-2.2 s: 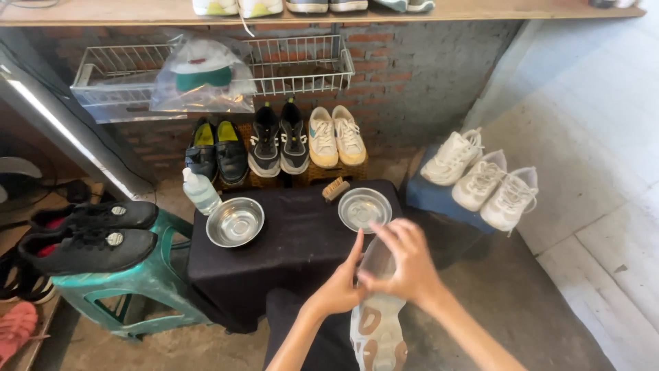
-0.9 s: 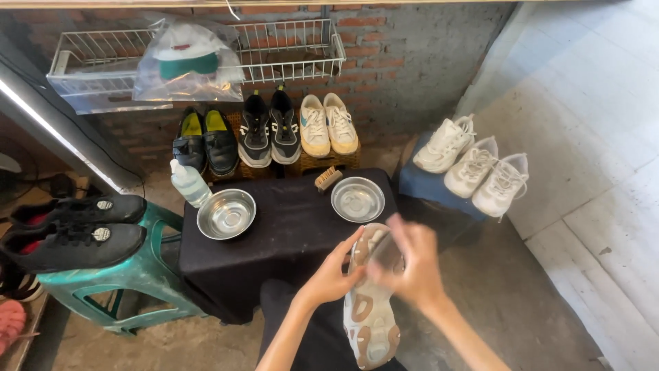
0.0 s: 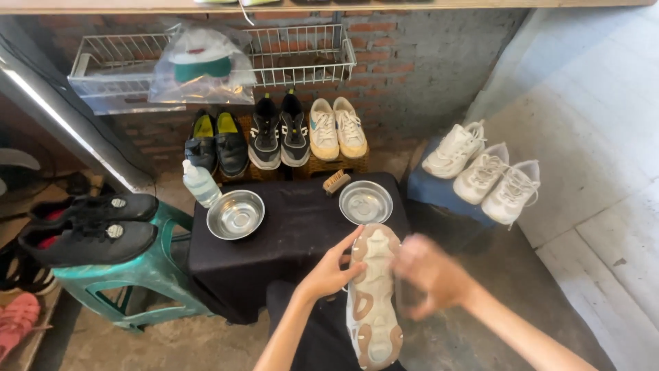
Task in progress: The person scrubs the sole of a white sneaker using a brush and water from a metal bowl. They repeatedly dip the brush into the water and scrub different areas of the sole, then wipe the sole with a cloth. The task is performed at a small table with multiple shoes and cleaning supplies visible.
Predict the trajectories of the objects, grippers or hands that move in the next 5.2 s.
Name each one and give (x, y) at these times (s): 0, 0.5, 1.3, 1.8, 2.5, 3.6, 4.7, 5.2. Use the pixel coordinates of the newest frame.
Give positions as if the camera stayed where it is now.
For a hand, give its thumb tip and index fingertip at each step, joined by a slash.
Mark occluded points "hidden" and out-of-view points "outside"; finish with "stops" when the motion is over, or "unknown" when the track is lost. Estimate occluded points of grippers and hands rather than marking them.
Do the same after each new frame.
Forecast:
dark rectangular scrub brush: (409, 286) (408, 262) (396, 303) (371, 302) (371, 302) (407, 292) (388, 318) (374, 330)
left hand: (368, 267)/(363, 225) (369, 264)/(369, 229) (368, 264)/(379, 236) (368, 261)/(375, 231) (363, 261)/(375, 233) stops
right hand: (405, 312)/(388, 264) (393, 283)/(403, 228) (389, 333)/(385, 276) (356, 308)/(375, 280) (355, 314)/(360, 264) (387, 289)/(425, 262) (371, 326)/(399, 287) (356, 343)/(378, 298)

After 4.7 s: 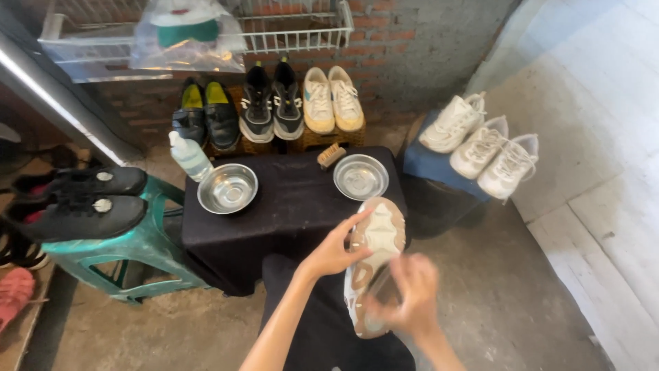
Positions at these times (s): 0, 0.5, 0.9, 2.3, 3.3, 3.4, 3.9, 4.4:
white sneaker with tan-patched sole: (374, 267) (373, 260) (368, 264) (365, 264) (370, 263) (368, 263) (366, 262) (352, 257)
dark rectangular scrub brush: (383, 290) (369, 300) (382, 309) (364, 343) (383, 296) (385, 301) (396, 282) (394, 195)
left hand: (370, 250)/(372, 210) (367, 249)/(368, 208) (362, 244)/(362, 202) (359, 237)/(356, 195) (367, 260)/(368, 226) (366, 259)/(367, 225) (364, 259)/(365, 225) (350, 254)/(331, 211)
right hand: (366, 298)/(394, 260) (351, 314)/(374, 271) (372, 332)/(379, 278) outside/(349, 312) (368, 308)/(375, 273) (371, 321)/(383, 270) (375, 300)/(385, 257) (378, 210)/(413, 186)

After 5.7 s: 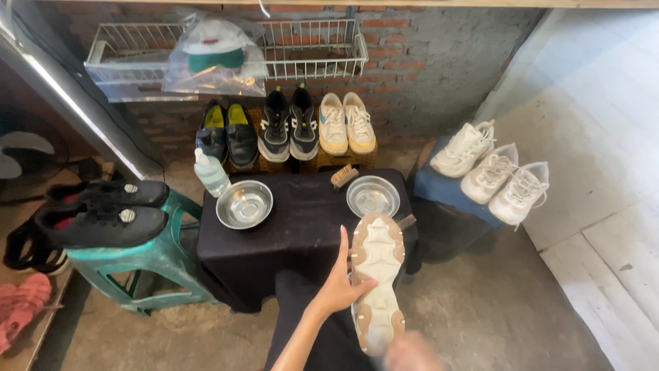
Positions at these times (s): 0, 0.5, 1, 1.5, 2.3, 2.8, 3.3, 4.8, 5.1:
grey cloth: hidden (372, 300) (396, 288) (412, 257) (376, 288) (389, 269) (366, 291) (383, 322) (386, 353)
left hand: (376, 280)/(340, 226) (374, 283)/(350, 234) (375, 286)/(355, 237) (380, 283)/(357, 234) (361, 246)/(357, 216) (357, 245)/(353, 217) (369, 236)/(371, 213) (364, 228)/(360, 207) (361, 229)/(358, 208)

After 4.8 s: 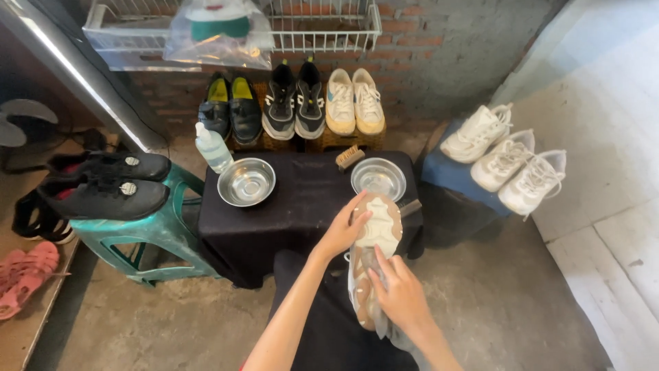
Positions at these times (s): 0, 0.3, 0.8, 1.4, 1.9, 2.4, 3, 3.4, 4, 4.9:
white sneaker with tan-patched sole: (373, 262) (372, 263) (373, 266) (375, 265) (374, 270) (375, 277) (378, 280) (377, 277) (381, 247) (373, 267)
grey cloth: (383, 309) (384, 338) (389, 331) (392, 343) (388, 266) (405, 261) (378, 240) (408, 273) (409, 328) (409, 328)
left hand: (369, 214)/(366, 192) (366, 214)/(364, 193) (363, 214)/(361, 194) (372, 215)/(373, 195) (375, 228)/(372, 196) (386, 243)/(378, 204) (374, 239)/(370, 205) (373, 237)/(366, 202) (374, 240)/(353, 205) (381, 217)/(375, 186)
right hand: (371, 278)/(372, 253) (368, 346)/(358, 324) (371, 338)/(365, 317) (390, 347)/(385, 325) (383, 269)/(386, 247) (406, 240)/(404, 220) (378, 252)/(374, 234) (405, 253)/(403, 230) (364, 339)/(364, 337) (379, 286)/(394, 232)

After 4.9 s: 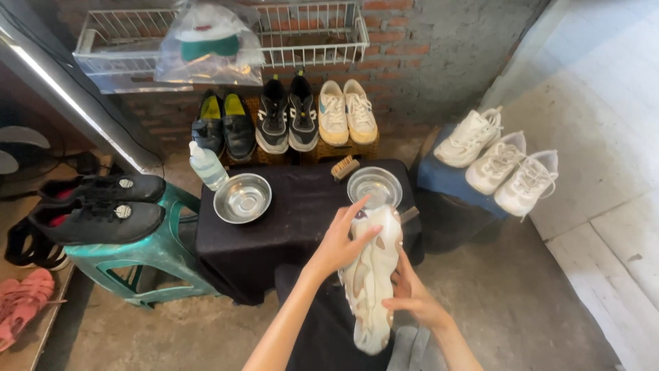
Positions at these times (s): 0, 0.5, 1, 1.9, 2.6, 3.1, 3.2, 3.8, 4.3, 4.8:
white sneaker with tan-patched sole: (372, 278) (366, 278) (366, 272) (363, 261) (367, 264) (371, 266) (370, 269) (369, 276) (375, 283) (375, 281)
dark rectangular scrub brush: (409, 215) (409, 215) (402, 215) (374, 186) (382, 167) (382, 178) (386, 180) (405, 232) (410, 224) (398, 252)
left hand: (377, 228)/(369, 196) (367, 244)/(361, 213) (367, 240)/(363, 214) (367, 240)/(364, 216) (371, 241)/(368, 214) (375, 241)/(374, 218) (377, 242)/(376, 218) (378, 246)/(370, 211) (385, 244)/(384, 219) (381, 240)/(382, 217)
right hand: (379, 297)/(391, 240) (399, 263)/(402, 226) (387, 229)/(421, 205) (367, 200)/(377, 179) (375, 175)/(388, 159) (376, 180)/(388, 169) (376, 185)/(388, 173) (409, 269)/(405, 220) (397, 265)/(392, 221) (401, 279)/(386, 246)

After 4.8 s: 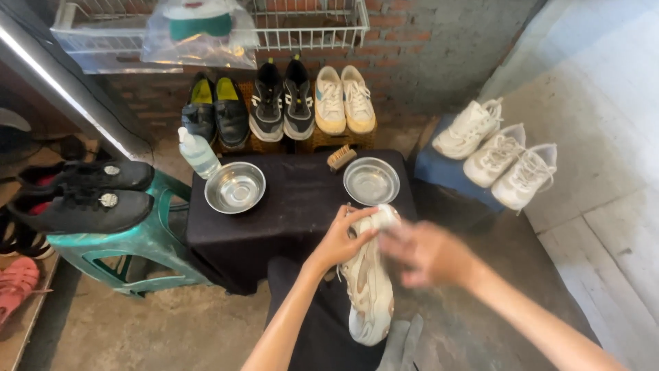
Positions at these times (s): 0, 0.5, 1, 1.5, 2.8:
dark rectangular scrub brush: (394, 247) (387, 289) (388, 304) (402, 242) (391, 285)
left hand: (375, 233)/(377, 210) (378, 231)/(381, 210) (381, 234)/(384, 213) (382, 240)/(375, 205) (375, 243)/(367, 199)
right hand: (396, 272)/(381, 240) (390, 311)/(375, 268) (394, 325)/(374, 280) (395, 285)/(388, 240) (397, 306)/(378, 261)

